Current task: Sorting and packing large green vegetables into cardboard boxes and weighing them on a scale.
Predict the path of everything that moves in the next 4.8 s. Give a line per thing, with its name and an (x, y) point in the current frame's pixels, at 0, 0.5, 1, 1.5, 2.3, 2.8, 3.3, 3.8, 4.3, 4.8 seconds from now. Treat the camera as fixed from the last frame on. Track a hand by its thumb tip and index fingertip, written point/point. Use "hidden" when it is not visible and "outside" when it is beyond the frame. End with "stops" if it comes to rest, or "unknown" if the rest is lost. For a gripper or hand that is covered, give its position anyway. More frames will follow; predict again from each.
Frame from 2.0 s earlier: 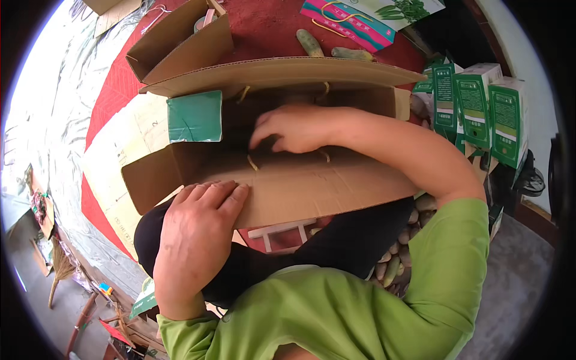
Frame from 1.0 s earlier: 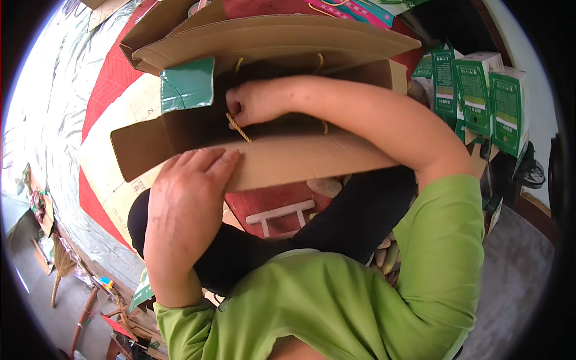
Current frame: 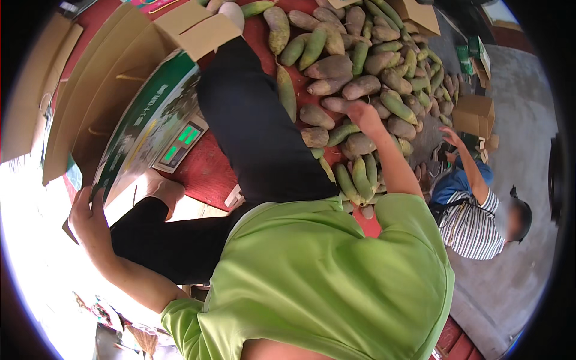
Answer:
green-printed cardboard box with rope handles: (135, 108) (142, 97) (139, 95) (124, 111) (115, 134) (111, 132) (111, 123) (119, 117) (117, 121) (110, 133)
brownish radish: (360, 144) (360, 144) (360, 148) (361, 75) (150, 108) (155, 101) hidden hidden hidden (167, 90)
left hand: (96, 192)/(93, 190) (108, 181)/(105, 172) (113, 170)/(113, 165) (121, 179)/(119, 170) (144, 179)/(141, 168) (143, 168)/(142, 161) (136, 167)/(137, 157) (130, 167)/(132, 158) (124, 172)/(125, 167) (125, 173)/(123, 168)
right hand: (349, 115)/(349, 109) (370, 145)/(371, 155) (367, 136)/(367, 149) (358, 85)/(376, 68) (183, 100)/(152, 91) (174, 97)/(153, 86) (320, 44)/(317, 37) (296, 69)/(296, 61) (338, 123)/(341, 114) (342, 135)/(347, 125)

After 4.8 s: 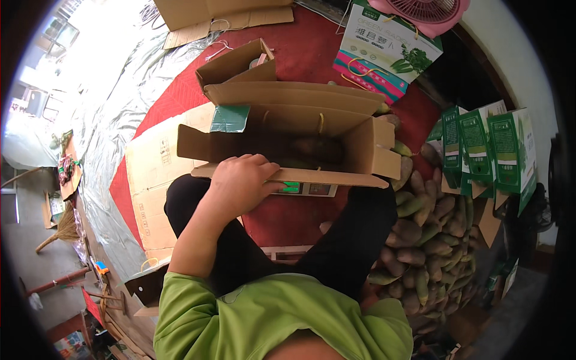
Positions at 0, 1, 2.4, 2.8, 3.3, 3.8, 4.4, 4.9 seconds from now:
green-printed cardboard box with rope handles: (288, 144) (271, 142) (294, 137) (295, 143) (290, 136) (281, 142) (284, 145) (297, 143)
brown-green radish: hidden (374, 133) (313, 146) stops
thick brownish radish: hidden hidden hidden hidden hidden (403, 227) (385, 141) (336, 158)
left hand: (269, 177)/(269, 171) (246, 178)/(229, 123) (213, 143)/(210, 114) (241, 166)/(231, 122) (243, 166)/(231, 122) (242, 173)/(224, 126) (242, 181)/(228, 130) (234, 171)/(228, 123)
right hand: (372, 274)/(380, 270) (381, 157)/(390, 130) (382, 242)/(385, 239) (361, 250)/(373, 236) (362, 212)/(375, 200) (397, 229)/(411, 217) (391, 158)/(410, 121) (351, 142)/(355, 130)

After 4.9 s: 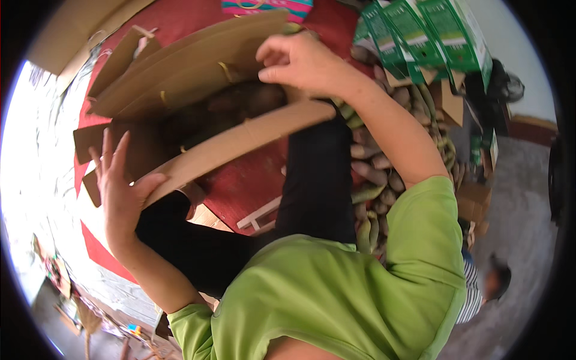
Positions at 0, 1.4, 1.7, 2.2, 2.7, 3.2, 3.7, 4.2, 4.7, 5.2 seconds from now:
green-printed cardboard box with rope handles: (207, 108) (213, 105) (216, 107) (204, 112) (196, 115) (194, 119) (212, 110) (208, 95) (213, 106) (209, 107)
long dull green radish: (325, 135) (325, 135) (336, 125) (358, 106) (239, 59) (206, 127) stops
left hand: (160, 177)/(126, 133) (150, 178)/(119, 140) (167, 189)/(124, 139) (166, 183)/(127, 135) (169, 178)/(121, 129) (158, 174)/(119, 124) (137, 177)/(116, 127) (141, 169)/(107, 132) (149, 185)/(121, 133) (168, 182)/(120, 130)
right hand: (266, 75)/(266, 60) (317, 156)/(334, 148) (313, 145)/(325, 136) (351, 130)/(362, 113) (282, 80)/(257, 33) (199, 106)/(179, 82) (353, 100)/(353, 89) (312, 205)/(318, 193) (323, 202)/(321, 198) (356, 155)/(364, 137)

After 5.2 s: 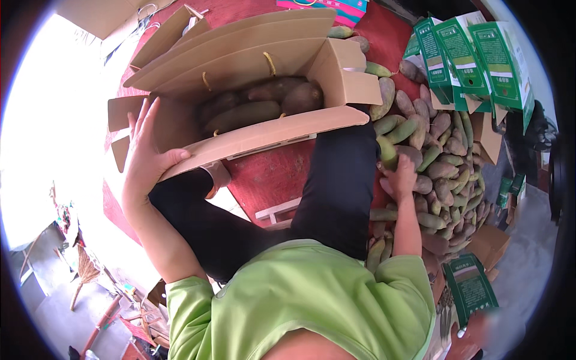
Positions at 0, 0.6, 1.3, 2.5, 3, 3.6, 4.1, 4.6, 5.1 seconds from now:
green-printed cardboard box with rope handles: (248, 94) (239, 95) (243, 97) (249, 94) (249, 98) (241, 98) (229, 102) (222, 109) (234, 103)
bright green radish: (387, 151) (275, 66) (261, 85) stops
short dark green radish: hidden hidden hidden hidden hidden (421, 112) (262, 30) (218, 94) (218, 94)
left hand: (194, 157)/(158, 100) (192, 153)/(160, 98) (184, 145)/(154, 98) (172, 143)/(149, 97) (178, 154)/(148, 97) (186, 154)/(154, 97) (194, 142)/(159, 94) (168, 125)/(145, 93) (157, 117)/(140, 92)
right hand: (387, 172)/(398, 155) (319, 85)/(300, 45) (392, 105)/(396, 88) (367, 225)/(371, 210) (371, 219)/(372, 207) (413, 124)/(428, 99) (214, 83)/(201, 40) (308, 42)/(305, 19) (397, 117)/(399, 108)

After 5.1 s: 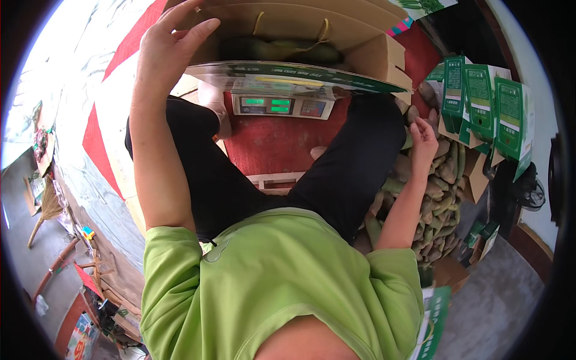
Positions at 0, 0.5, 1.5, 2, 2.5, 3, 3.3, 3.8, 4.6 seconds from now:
green-printed cardboard box with rope handles: (288, 49) (288, 49) (289, 39) (226, 28) (95, 101) (128, 208) (134, 213) (146, 211) hidden
left hand: (211, 28)/outside (205, 17)/(198, 1) (257, 66)/(262, 65) (173, 68)/(173, 70) (87, 166)/(86, 166) (124, 240)/(125, 241) (121, 237)/(119, 234) (140, 144)/(140, 134) (303, 86)/(311, 81)
right hand: (413, 124)/(416, 117) (407, 120)/(410, 113) (384, 15)/(389, 12) outside (121, 27)/(125, 18) (130, 172)/(133, 167) (126, 164)/(132, 157) (291, 18)/(293, 16) (513, 127)/(514, 127)

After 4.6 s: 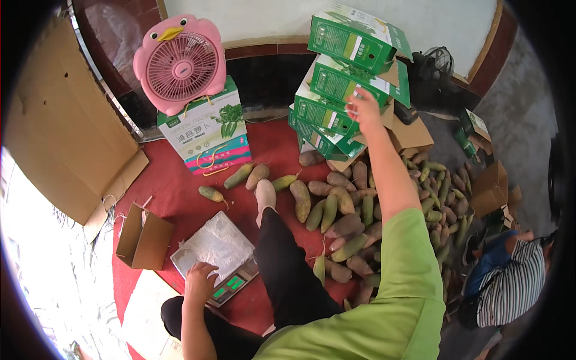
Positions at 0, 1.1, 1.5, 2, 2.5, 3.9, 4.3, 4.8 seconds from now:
green-printed cardboard box with rope handles: (358, 40) (344, 33) (307, 41) (203, 215) (170, 262) (179, 258) (178, 256) (182, 255)
left hand: (216, 276)/(217, 270) (209, 284)/(207, 279) (202, 283)/(201, 278) (174, 284)/(171, 277) (147, 288)/(125, 279) (173, 292)/(174, 286) stops
right hand: (349, 98)/(353, 91) (347, 51)/(358, 52) (325, 38)/(337, 29) (196, 183)/(200, 170) (219, 240)/(209, 232) (217, 211)/(209, 200) (211, 237)/(208, 228) (246, 200)/(235, 192)

